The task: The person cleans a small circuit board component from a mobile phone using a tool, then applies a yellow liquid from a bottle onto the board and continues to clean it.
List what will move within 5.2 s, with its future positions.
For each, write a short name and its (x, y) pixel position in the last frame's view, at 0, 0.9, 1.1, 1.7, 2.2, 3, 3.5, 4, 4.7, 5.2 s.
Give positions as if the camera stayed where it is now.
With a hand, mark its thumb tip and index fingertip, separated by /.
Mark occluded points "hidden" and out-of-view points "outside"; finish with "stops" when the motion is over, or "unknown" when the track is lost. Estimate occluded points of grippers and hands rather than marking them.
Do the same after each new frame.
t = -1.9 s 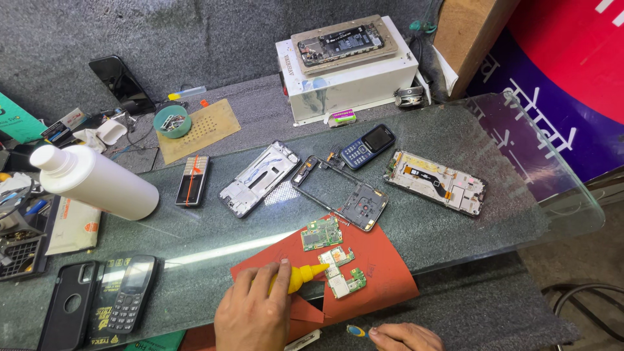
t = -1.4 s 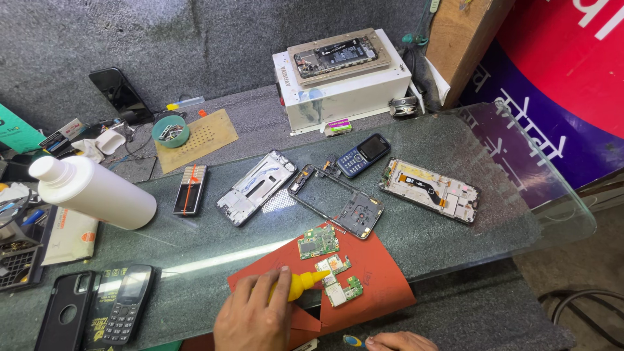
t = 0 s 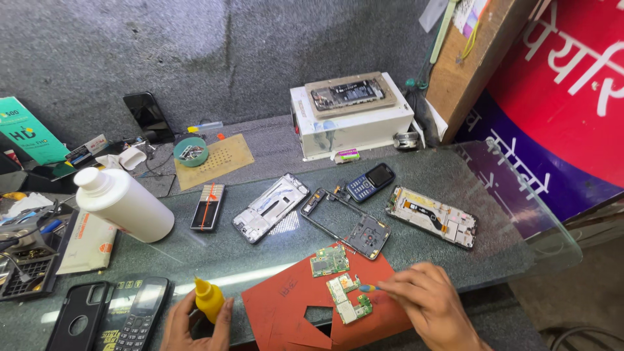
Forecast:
blue and yellow toothbrush: (370, 288) (360, 291) (350, 295) (359, 292) (351, 296) (352, 289) (335, 273) (323, 255) (291, 251) (304, 273)
circuit board with silver shields: (347, 298) (347, 298) (350, 304) (347, 308) (345, 307) (329, 304) (300, 298) (299, 293) (294, 275) (297, 267)
red work mat: (320, 300) (320, 300) (320, 300) (320, 300) (320, 300) (320, 300) (330, 304) (328, 309) (334, 309) (331, 297)
left hand: (227, 303)/(200, 290) (349, 341)/(323, 319) (361, 332)/(331, 287) (361, 331)/(330, 290) (358, 327)/(327, 292) (336, 333)/(314, 294) (296, 336)/(288, 292) (301, 323)/(288, 292) (292, 297)/(283, 255) (301, 287)/(286, 256)
right hand: (398, 296)/(388, 282) (385, 292)/(366, 285) (382, 294)/(364, 287) (388, 290)/(369, 285) (382, 293)/(364, 286) (369, 295)/(361, 286) (345, 286)/(341, 272) (334, 268)/(328, 253) (315, 246)/(299, 241) (332, 267)/(308, 266)

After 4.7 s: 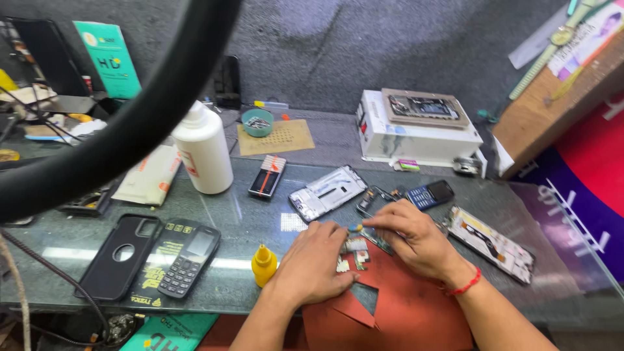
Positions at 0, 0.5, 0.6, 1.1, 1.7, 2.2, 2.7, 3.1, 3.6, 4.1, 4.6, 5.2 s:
blue and yellow toothbrush: (357, 228) (361, 255) (362, 246) (366, 254) (364, 268) (368, 265) (368, 260) (369, 265) (368, 262) (367, 265) (371, 261) (368, 270)
red work mat: (385, 297) (380, 281) stops
right hand: (383, 229)/(369, 219) (390, 256)/(368, 248) (392, 252)/(371, 243) (394, 270)/(374, 256) (386, 277)/(369, 264) (395, 280)/(373, 265) (395, 282)/(372, 259) (397, 287)/(370, 258) (395, 286)/(374, 261) (393, 286)/(369, 262) (400, 275)/(384, 258) (394, 296)/(368, 271)

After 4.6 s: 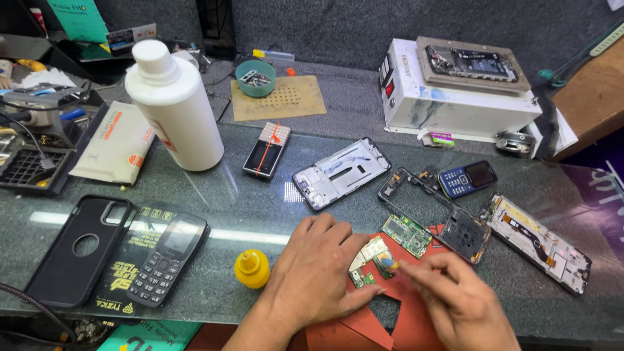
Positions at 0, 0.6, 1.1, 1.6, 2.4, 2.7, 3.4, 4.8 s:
blue and yellow toothbrush: (389, 265) (383, 271) (384, 270) (385, 275) (378, 271) (377, 272) (385, 271) (382, 266)
right hand: (425, 284)/(407, 264) (413, 303)/(384, 273) (407, 299)/(387, 272) (408, 303)/(382, 275) (409, 298)/(391, 273) (410, 299)/(390, 273) (417, 298)/(389, 270) (419, 299)/(398, 273)

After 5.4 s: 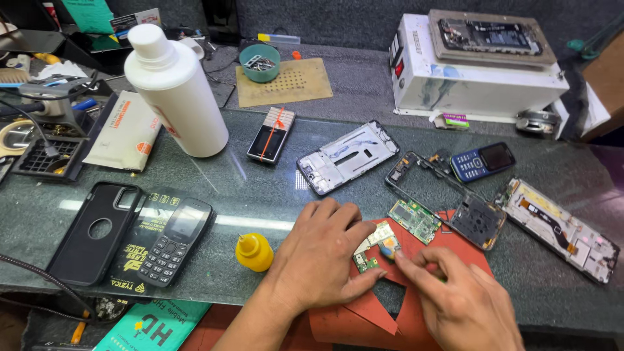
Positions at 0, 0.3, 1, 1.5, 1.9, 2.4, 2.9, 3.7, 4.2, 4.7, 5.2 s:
blue and yellow toothbrush: (388, 251) (390, 252) (408, 234) (385, 249) (384, 251) (380, 259) (383, 265) (383, 266) (386, 258) (383, 269) (389, 256)
left hand: (380, 275)/(378, 225) (379, 276)/(375, 228) (365, 277)/(377, 237) (360, 274)/(363, 242) (359, 253)/(366, 233) (363, 254)/(363, 238) stops
right hand: (425, 283)/(398, 254) (421, 278)/(400, 255) (432, 255)/(422, 238) (420, 267)/(404, 255) (418, 269)/(400, 253) (421, 270)/(401, 255) (416, 280)/(394, 267) (416, 280)/(398, 268) (420, 276)/(403, 262) (417, 282)/(392, 273) (417, 273)/(401, 258)

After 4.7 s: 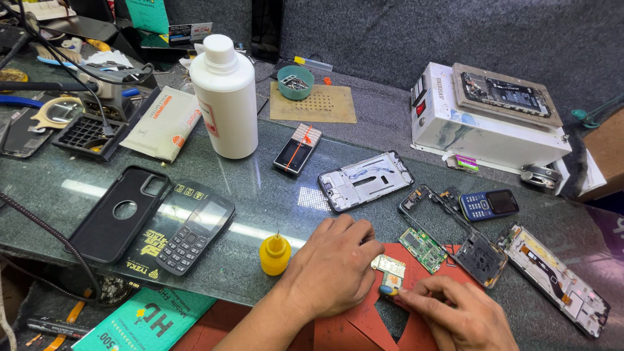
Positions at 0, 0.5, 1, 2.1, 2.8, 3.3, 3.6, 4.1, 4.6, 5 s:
blue and yellow toothbrush: (389, 291) (395, 279) (388, 292) (391, 277) (403, 275) (401, 279) (397, 289) (401, 283) (396, 285) (396, 288)
circuit board with silver shields: (388, 271) (388, 271) (388, 273) (390, 272) (403, 269) stops
left hand: (372, 268)/(373, 256) (372, 271)/(374, 258) (372, 269)/(374, 256) (373, 274)/(381, 255) (381, 267)/(392, 250) stops
right hand: (422, 307)/(399, 295) (421, 298)/(407, 282) (418, 304)/(401, 284) (420, 305)/(409, 290) (433, 298)/(418, 280) (427, 299)/(415, 281) (426, 306)/(415, 292) stops

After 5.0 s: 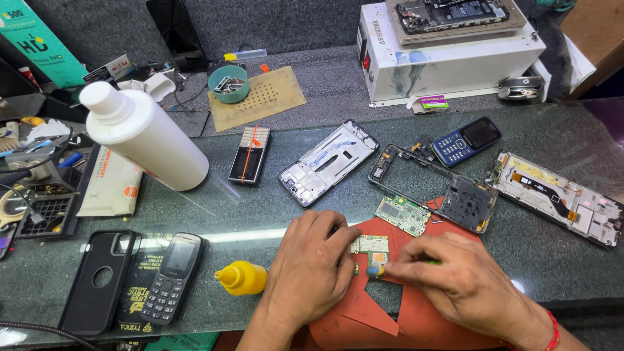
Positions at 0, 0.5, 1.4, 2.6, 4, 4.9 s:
blue and yellow toothbrush: (375, 270) (377, 267) (378, 255) (400, 227) (366, 277) (337, 281)
circuit board with silver shields: (371, 250) (370, 251) (369, 256) (362, 256) (333, 298) (334, 295)
left hand: (349, 255)/(355, 235) (349, 256)/(355, 234) (350, 261)/(354, 239) (360, 261)/(345, 243) (347, 323)/(302, 293) (341, 321)/(318, 297)
right hand: (413, 276)/(393, 267) (411, 278)/(391, 267) (411, 273)/(390, 261) (427, 245)/(417, 227) (402, 283)/(385, 265) (373, 289)/(342, 281)

